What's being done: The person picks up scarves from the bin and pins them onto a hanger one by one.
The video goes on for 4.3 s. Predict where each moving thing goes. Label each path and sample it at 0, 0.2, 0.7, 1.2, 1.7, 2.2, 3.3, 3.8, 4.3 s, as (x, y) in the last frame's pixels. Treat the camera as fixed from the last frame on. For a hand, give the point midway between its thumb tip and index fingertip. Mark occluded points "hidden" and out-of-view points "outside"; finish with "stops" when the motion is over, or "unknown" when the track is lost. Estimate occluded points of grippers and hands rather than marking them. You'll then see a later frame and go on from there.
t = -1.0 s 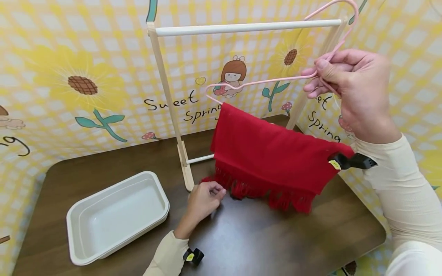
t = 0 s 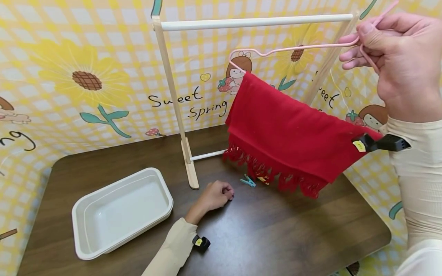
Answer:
pink clothes hanger: (338, 45) (336, 52) (336, 60) (334, 69) (326, 78) (321, 84) (308, 94) (301, 99) (299, 103)
red fringed scarf: (294, 140) (294, 142) (297, 147) (299, 150) (297, 152) (297, 155) (295, 162) (292, 164) (291, 166)
blue clothespin: (248, 181) (248, 181) (248, 181) (249, 182) (249, 184) (243, 189) (236, 176) (235, 159) (236, 146)
left hand: (226, 192) (228, 187) (236, 177) (238, 179) (238, 183) (235, 183) (227, 173) (226, 155) (227, 142)
right hand: (348, 33) (346, 40) (342, 51) (338, 61) (329, 68) (321, 74) (306, 85) (301, 89) (296, 94)

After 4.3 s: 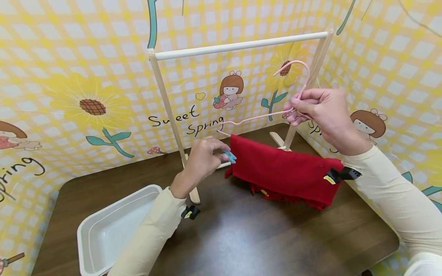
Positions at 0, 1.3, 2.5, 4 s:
pink clothes hanger: (283, 112) (268, 120) (267, 117) hidden
red fringed scarf: (281, 172) (274, 180) (270, 177) hidden
blue clothespin: (230, 156) (229, 149) (228, 143) hidden
left hand: (222, 153) (218, 140) (210, 159) unknown
right hand: (280, 104) (264, 113) (263, 109) unknown

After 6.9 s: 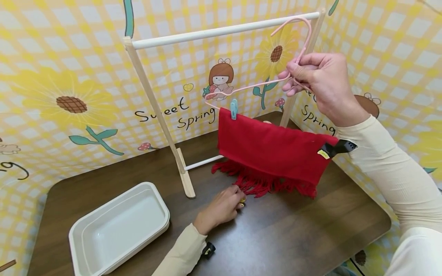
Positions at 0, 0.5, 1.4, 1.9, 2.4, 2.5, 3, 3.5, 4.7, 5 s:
pink clothes hanger: (278, 81) (278, 82) (277, 85) (277, 86) (274, 88) (274, 88) (270, 90) (266, 89) (261, 91) (257, 94)
red fringed scarf: (270, 155) (273, 156) (273, 158) (273, 158) (274, 162) (273, 162) (271, 164) (270, 165) (261, 165) (258, 165)
blue clothespin: (234, 109) (236, 110) (235, 113) (234, 113) (233, 115) (233, 115) (230, 117) (226, 117) (218, 119) (214, 122)
yellow clothespin: (242, 202) (239, 197) (246, 177) (254, 170) (264, 153) (265, 150) (276, 141) (286, 137) (301, 140) (302, 142)
left hand: (233, 203) (231, 197) (238, 177) (249, 167) (257, 149) (259, 146) (270, 135) (279, 131) (291, 134) (291, 137)
right hand: (277, 69) (277, 70) (274, 74) (274, 74) (272, 77) (272, 77) (269, 79) (265, 79) (260, 80) (257, 82)

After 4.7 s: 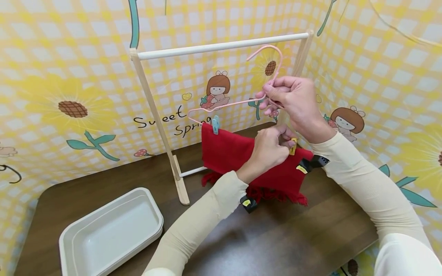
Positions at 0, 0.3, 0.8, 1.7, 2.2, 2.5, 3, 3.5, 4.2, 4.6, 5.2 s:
pink clothes hanger: (256, 100) (252, 102) (254, 106) (252, 111) (254, 105) (258, 96) (262, 85) (265, 79) (268, 71) (273, 67) (279, 64)
red fringed scarf: (256, 169) (253, 169) (251, 169) (262, 175) (252, 170) (254, 165) (258, 159) (260, 154) (262, 148) (265, 144) (271, 141)
blue clothespin: (215, 125) (212, 127) (210, 133) (216, 134) (217, 127) (221, 119) (225, 108) (230, 101) (232, 95) (235, 91) (242, 87)
yellow clothespin: (293, 146) (294, 148) (293, 152) (293, 153) (292, 148) (295, 140) (297, 131) (298, 124) (300, 118) (304, 113) (310, 111)
left hand: (284, 141) (284, 144) (282, 149) (258, 152) (227, 172) (214, 182) (208, 189) (200, 195) (158, 156) (153, 145) (155, 143)
right hand: (255, 90) (252, 92) (253, 98) (250, 102) (251, 96) (253, 87) (258, 76) (261, 69) (265, 62) (268, 57) (274, 53)

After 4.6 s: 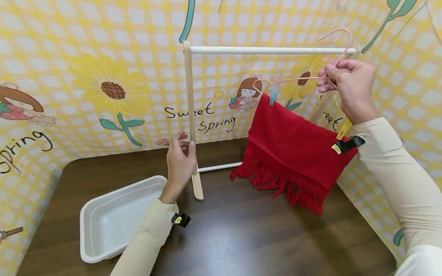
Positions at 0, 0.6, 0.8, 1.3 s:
blue clothespin: (273, 97) (281, 94) (281, 93) hidden

